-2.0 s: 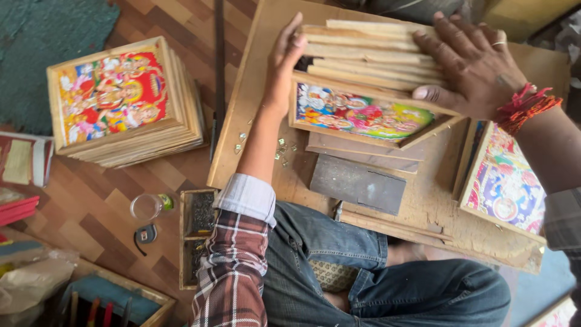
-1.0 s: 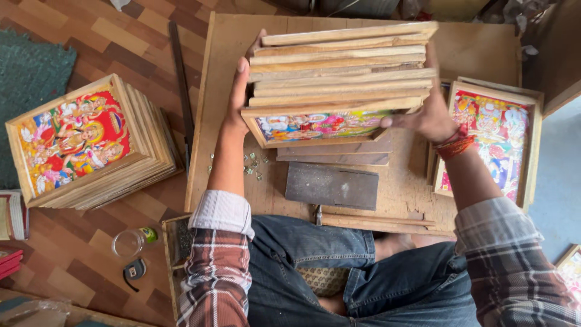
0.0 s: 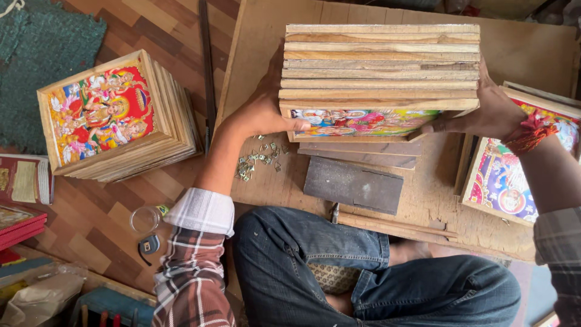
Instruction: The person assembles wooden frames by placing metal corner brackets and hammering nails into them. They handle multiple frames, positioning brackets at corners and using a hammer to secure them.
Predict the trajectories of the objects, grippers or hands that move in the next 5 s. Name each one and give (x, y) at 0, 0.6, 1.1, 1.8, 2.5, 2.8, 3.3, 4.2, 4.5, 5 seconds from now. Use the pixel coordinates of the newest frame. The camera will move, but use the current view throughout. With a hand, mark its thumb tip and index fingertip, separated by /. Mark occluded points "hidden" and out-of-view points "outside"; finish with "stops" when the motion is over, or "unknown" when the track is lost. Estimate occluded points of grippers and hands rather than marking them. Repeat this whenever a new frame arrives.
thick stack of wooden picture frames: (379, 80) (387, 122) (429, 300) outside hidden hidden hidden hidden hidden hidden
small stack of frames with blue and red picture: (513, 163) (513, 163) (513, 163) (513, 163) (513, 163) (513, 163) (512, 144) (482, 170) (533, 183) (535, 188)
left hand: (310, 129)/(301, 49) (294, 137)/(299, 62) (528, 246)/(483, 236) outside (476, 137)/(478, 105) (471, 157)/(447, 123) (464, 155)/(465, 127) (417, 161)/(416, 155) (432, 161)/(411, 131) (509, 110)/(509, 97)
right hand: (433, 133)/(443, 55) (477, 190)/(504, 96) outside outside unknown

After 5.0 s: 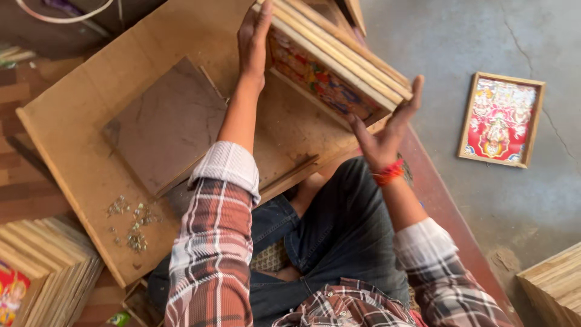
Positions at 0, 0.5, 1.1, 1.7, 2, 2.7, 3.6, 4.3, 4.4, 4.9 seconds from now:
small stack of frames with blue and red picture: (331, 65) (325, 71) (380, 93) outside outside hidden hidden hidden hidden hidden
wooden frame with red deity picture: (11, 295) (11, 295) (11, 295) (11, 295) (11, 295) (11, 295) (96, 230) (126, 276) (121, 285) (118, 294)
left hand: (266, 12)/outside (263, 22)/(266, 16) (297, 2)/(300, 3) (293, 120)/(288, 95) (277, 143)/(274, 121) (174, 205)/(160, 191) (155, 243)/(141, 241) (146, 230)/(139, 234) (136, 237)/(132, 240) (117, 243)/(108, 242)
right hand: (349, 115)/(423, 81) (351, 111)/(414, 87) (461, 131)/(471, 100) outside outside (434, 131)/(442, 118) (124, 204)/(106, 182) (158, 241)/(123, 240) (153, 250)/(116, 251) (136, 257)/(103, 263)

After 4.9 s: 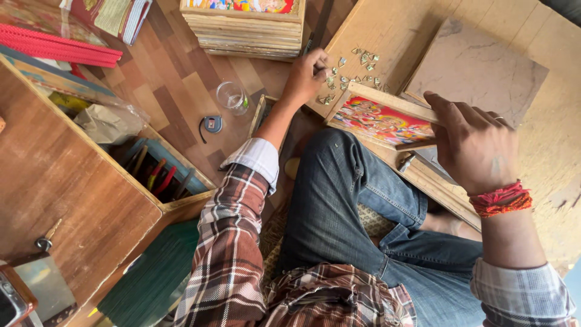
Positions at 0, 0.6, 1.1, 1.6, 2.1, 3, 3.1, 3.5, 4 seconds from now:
wooden frame with red deity picture: (386, 118) (406, 126) (406, 126) (414, 125) (410, 131) (407, 134) (409, 134) (410, 132) (412, 129)
small metal hanger bracket: (325, 69) (419, 84) (420, 83) (404, 98) (416, 109) hidden hidden hidden hidden
left hand: (331, 71)/(330, 63) (419, 80)/(426, 74) (415, 76)/(416, 67) (402, 105)/(404, 102) (396, 115)/(401, 113) (392, 115)/(402, 113) (393, 115)/(402, 114) (392, 112)/(395, 112) (401, 105)/(406, 99)
right hand: (437, 123)/(428, 95) (418, 93)/(430, 79) (417, 93)/(425, 82) (458, 97)/(460, 92) (429, 108)/(423, 107) unknown

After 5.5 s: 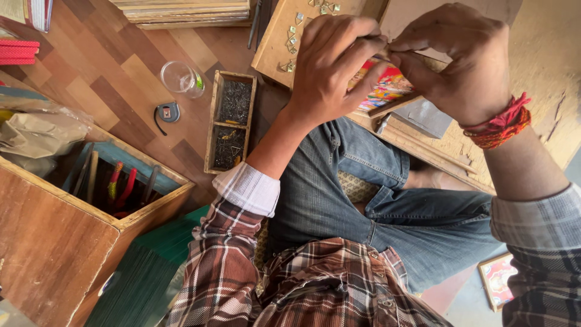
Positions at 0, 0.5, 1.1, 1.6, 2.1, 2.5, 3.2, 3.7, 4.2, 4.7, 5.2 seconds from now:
small metal hanger bracket: (386, 47) (400, 49) (395, 51) (394, 46) (378, 48) (362, 62) (360, 61) (360, 66) (360, 60) (355, 50) (371, 52)
left hand: (384, 61)/(380, 46) (395, 58)/(391, 41) (390, 52)/(390, 39) (390, 49)/(392, 34) (383, 50)/(370, 48) (374, 59)/(366, 51) (372, 66)/(374, 53) (376, 69)/(376, 54) (374, 58)/(374, 54) (367, 65)/(370, 46) (361, 61)/(368, 54)
right hand: (406, 54)/(402, 49) (409, 64)/(417, 49) (406, 54)/(408, 49) (405, 48)/(441, 25) (396, 50)/(400, 44) (384, 58)/(393, 40) (387, 64)/(428, 68) (386, 58)/(420, 49) (387, 65)/(396, 62) (403, 45)/(431, 31) (394, 40)/(397, 25)

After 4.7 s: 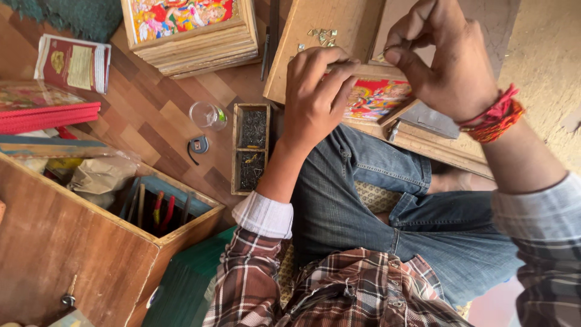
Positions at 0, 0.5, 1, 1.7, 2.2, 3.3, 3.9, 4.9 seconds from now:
wooden frame with red deity picture: (372, 93) (370, 93) (363, 93) (356, 94) hidden (409, 83) stops
hammer with wooden handle: (440, 147) (440, 147) (440, 147) (440, 147) (440, 147) (443, 168) (415, 170) (449, 152)
small metal hanger bracket: (356, 64) (366, 62) (365, 59) hidden hidden hidden (401, 105) (401, 105)
left hand: (358, 77)/(357, 59) (353, 74)/(357, 68) (357, 62)/(356, 57) (322, 81)/(326, 70) (261, 130)/(261, 124) (352, 84)/(352, 75) (249, 138)/(252, 123) (254, 115)/(254, 111)
right hand: (389, 54)/(410, 38) (379, 51)/(378, 37) (370, 81)/(348, 50) (394, 77)/(378, 57) unknown

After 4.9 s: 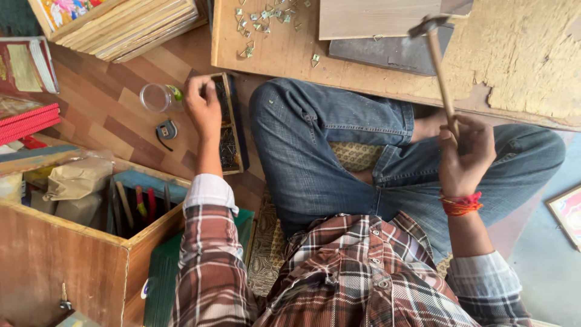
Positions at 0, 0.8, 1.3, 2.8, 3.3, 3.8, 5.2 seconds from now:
wooden frame with red deity picture: (377, 14) (389, 18) (385, 11) outside outside stops
wooden frame with red deity picture: (77, 9) (77, 9) (77, 9) (77, 9) hidden hidden (224, 38)
hammer with wooden handle: (443, 86) (411, 74) (461, 82) (370, 142) stops
small metal hanger bracket: (315, 60) (315, 60) (315, 60) (315, 60) (315, 60) (306, 61) outside
left hand: (215, 83)/(214, 78) (376, 38)/(369, 30) (365, 33)/(370, 17) (415, 45)/outside unknown
right hand: (444, 129)/(456, 118) (428, 126)/(427, 102) (438, 123)/(441, 103) (428, 46)/(446, 20) outside (315, 56)/(308, 55) outside

